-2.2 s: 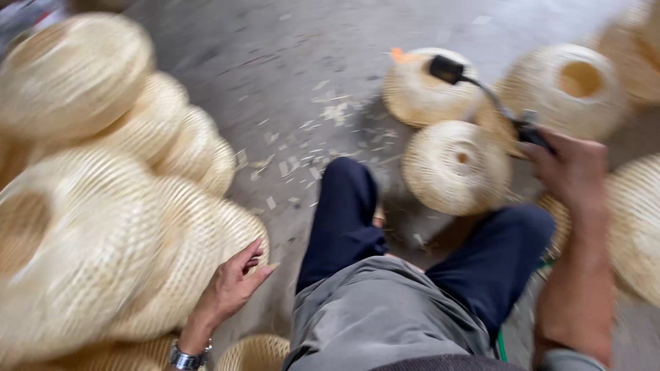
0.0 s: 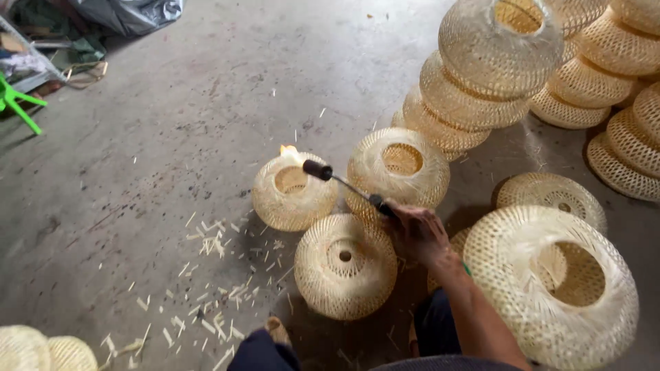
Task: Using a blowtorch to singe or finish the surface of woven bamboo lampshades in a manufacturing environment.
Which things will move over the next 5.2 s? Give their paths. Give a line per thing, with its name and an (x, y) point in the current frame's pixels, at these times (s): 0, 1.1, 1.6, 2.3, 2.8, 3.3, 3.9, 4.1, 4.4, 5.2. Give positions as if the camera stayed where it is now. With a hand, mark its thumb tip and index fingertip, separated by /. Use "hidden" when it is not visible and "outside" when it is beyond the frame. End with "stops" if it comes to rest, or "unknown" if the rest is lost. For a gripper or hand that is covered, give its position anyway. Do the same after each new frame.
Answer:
gas blowtorch with black nozzle: (357, 192) (406, 166) (393, 173) (382, 180) (402, 178) (431, 211) (426, 256) (426, 241) (409, 224) (359, 197)
round woven bamboo lampshade: (294, 192) (294, 192) (293, 191) (282, 195) (273, 207) (352, 267) (345, 267) (342, 266) (336, 266) (332, 260)
left hand: (403, 370)/outside (321, 238)/(308, 217) (321, 207)/(305, 183) (303, 217)/(291, 197) (298, 233)/(283, 210) (370, 314)/(359, 278) (349, 338)/(340, 297) (340, 341)/(328, 308) (341, 340)/(329, 312) (348, 338)/(336, 308)
right hand: (383, 219)/(387, 201) (425, 203)/(431, 187) (415, 210)/(420, 187) (407, 216)/(411, 192) (421, 207)/(426, 193) (460, 244)/(465, 230) (456, 280)/(461, 272) (447, 265)/(455, 259) (430, 240)/(437, 242) (374, 207)/(383, 201)

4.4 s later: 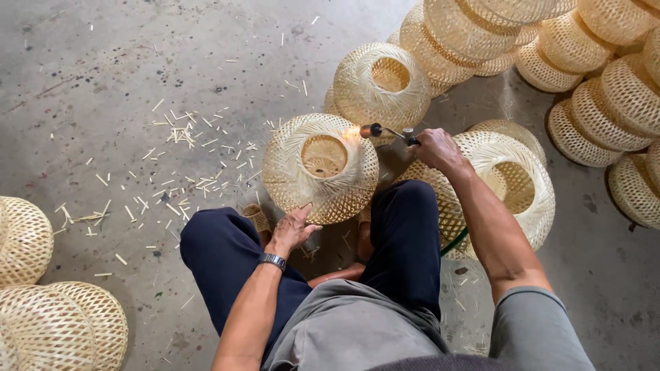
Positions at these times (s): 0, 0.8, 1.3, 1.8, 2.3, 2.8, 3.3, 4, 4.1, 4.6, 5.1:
gas blowtorch with black nozzle: (396, 133) (356, 103) (317, 102) (291, 118) (292, 146) (316, 159) (331, 170) (349, 195) (354, 193) (314, 184) (365, 200)
left hand: (317, 228)/(310, 205) (321, 231)/(314, 207) (320, 230)/(311, 210) (317, 229)/(306, 213) (312, 227)/(304, 208) (301, 214)/(294, 215) (276, 197)/(270, 194) (273, 196)/(266, 193) (272, 196)/(266, 192) (258, 195)/(258, 194) (257, 193)/(260, 193)
right hand: (411, 148)/(416, 152) (368, 113)/(376, 110) (331, 107)/(345, 109) (310, 117)/(323, 119) (312, 141)/(320, 142) (351, 160)/(350, 163) (363, 180)/(364, 177) (377, 203)/(381, 199) (382, 201)/(380, 196) (350, 190)/(353, 188) (395, 207)/(398, 201)

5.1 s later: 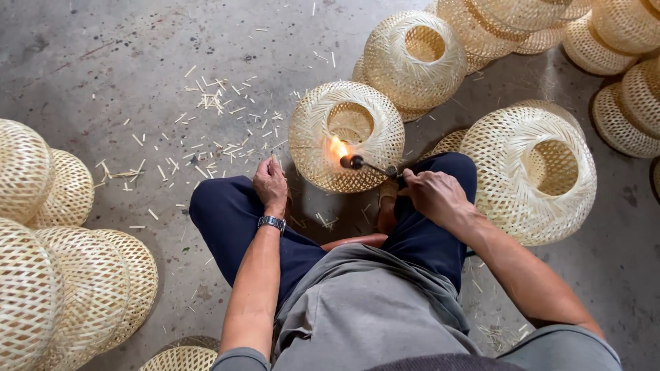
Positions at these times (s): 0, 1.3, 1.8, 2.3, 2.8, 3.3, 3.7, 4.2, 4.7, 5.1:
gas blowtorch with black nozzle: (379, 170) (438, 125) (427, 113) (439, 132) (428, 106) (388, 83) (344, 100) (393, 117) (416, 125) (378, 118)
round woven bamboo lampshade: (345, 136) (353, 137) (346, 138) (345, 132) (345, 140) (345, 137) (350, 134) (351, 136) (334, 130) (322, 117)
left hand: (274, 158)/(278, 160) (350, 178)/(342, 155) (357, 188)/(352, 154) (352, 183)/(352, 147) (324, 182)/(346, 150) (339, 188)/(339, 152) (333, 187)/(326, 154) (349, 173)/(349, 151) (346, 175)/(352, 143) (361, 158)/(356, 132)
right hand: (408, 179)/(413, 174) (452, 143)/(463, 145) (436, 131)/(448, 134) (454, 148)/(469, 150) (441, 125)/(450, 123) (402, 97)/(410, 96) (362, 111)/(371, 107) (415, 140)/(421, 132) (437, 153)/(446, 146) (405, 149)/(403, 128)

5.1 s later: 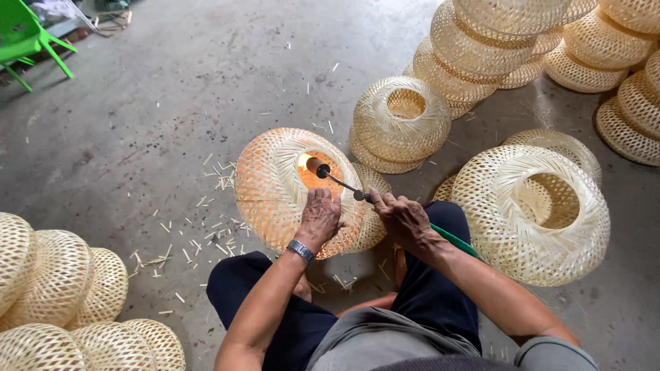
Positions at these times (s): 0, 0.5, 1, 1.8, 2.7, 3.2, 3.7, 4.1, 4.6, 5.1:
gas blowtorch with black nozzle: (348, 187) (338, 169) (350, 177) (354, 203) (358, 193) (360, 186) (363, 176) (357, 177) (348, 185) (324, 180)
round woven bamboo lampshade: (299, 192) (280, 173) (282, 160) (341, 159) (350, 161) (351, 167) (346, 187) (328, 203) (300, 210) (269, 199)
left hand: (344, 222)/(335, 198) (339, 212)/(333, 205) (298, 228)/(292, 232) (306, 222)/(309, 214) (326, 232)/(324, 223) (336, 228)/(331, 220) (348, 230)/(339, 218) (351, 228)/(341, 216) (359, 228)/(346, 214) (342, 223)/(339, 222)
right hand: (378, 211)/(373, 191) (363, 183)/(366, 181) (374, 175)/(377, 174) (382, 221)/(388, 213) (391, 213)/(384, 199) (394, 208)/(387, 194) (387, 205)/(389, 193) (381, 208)/(385, 183) (385, 209)/(380, 184) (342, 194)/(343, 179)

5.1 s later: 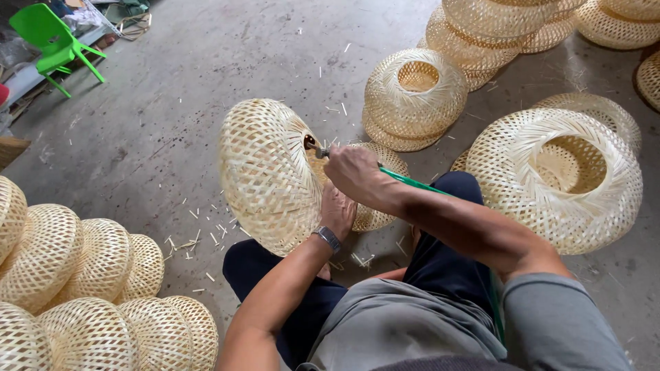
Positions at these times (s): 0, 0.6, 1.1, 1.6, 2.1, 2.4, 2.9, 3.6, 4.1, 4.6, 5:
gas blowtorch with black nozzle: (321, 151) (325, 152) (328, 159) (340, 166) (330, 150) (337, 171) (336, 162) (329, 177) (339, 176) (349, 167) (345, 157)
round woven bamboo lampshade: (275, 176) (278, 152) (279, 148) (286, 148) (292, 149) (293, 149) (298, 150) (306, 148) (326, 151) (330, 153) (327, 161)
left hand: (347, 195)/(345, 196) (322, 208)/(315, 206) (312, 202)/(311, 193) (310, 205)/(318, 189) (313, 210)/(323, 191) (313, 210)/(325, 190) (317, 210)/(327, 192) (318, 213)/(332, 193) (328, 217)/(343, 199) (333, 218)/(349, 199) (338, 213)/(347, 194)
right hand: (339, 163)/(340, 149) (342, 156)/(345, 158) (359, 159)/(355, 156) (368, 169)/(370, 162) (363, 160)/(360, 147) (367, 180)/(371, 172) (362, 174)/(360, 155) (358, 193)/(356, 177) (369, 189)/(365, 173) (377, 183)/(377, 163) (373, 184)/(370, 163)

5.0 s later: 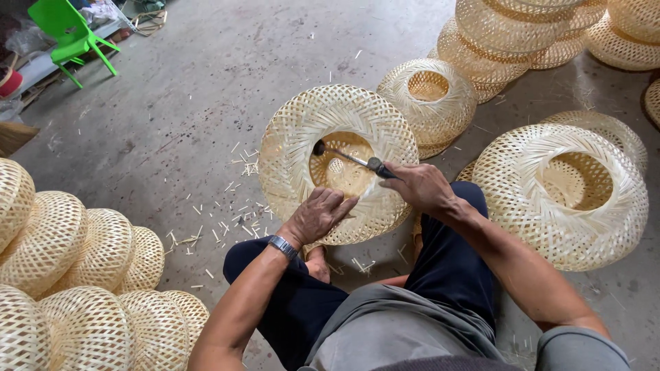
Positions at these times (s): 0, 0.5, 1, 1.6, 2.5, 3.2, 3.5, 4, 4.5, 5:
gas blowtorch with black nozzle: (357, 161) (360, 159) (362, 161) (326, 160) (340, 158) (343, 186) (333, 174) (353, 168) (349, 192) (358, 174)
round woven bamboo lampshade: (338, 164) (331, 168) (317, 179) (283, 159) (278, 138) (302, 137) (327, 143) (322, 151) (330, 158) (312, 167)
left hand: (346, 217)/(357, 198) (349, 210)/(359, 191) (355, 200)/(360, 188) (338, 211)/(332, 198) (305, 206)/(300, 197) (310, 213)/(324, 191) (321, 219)/(337, 201) (326, 219)/(342, 200) (330, 221)/(344, 205) (326, 209)/(330, 185)
right hand: (383, 189)/(382, 168) (385, 182)/(388, 160) (394, 182)/(391, 162) (349, 169)/(352, 167) (366, 164)/(371, 167) (371, 190)/(378, 185) (359, 195)/(352, 175) (382, 188)/(387, 165) (376, 209)/(383, 199) (399, 203)/(396, 178)

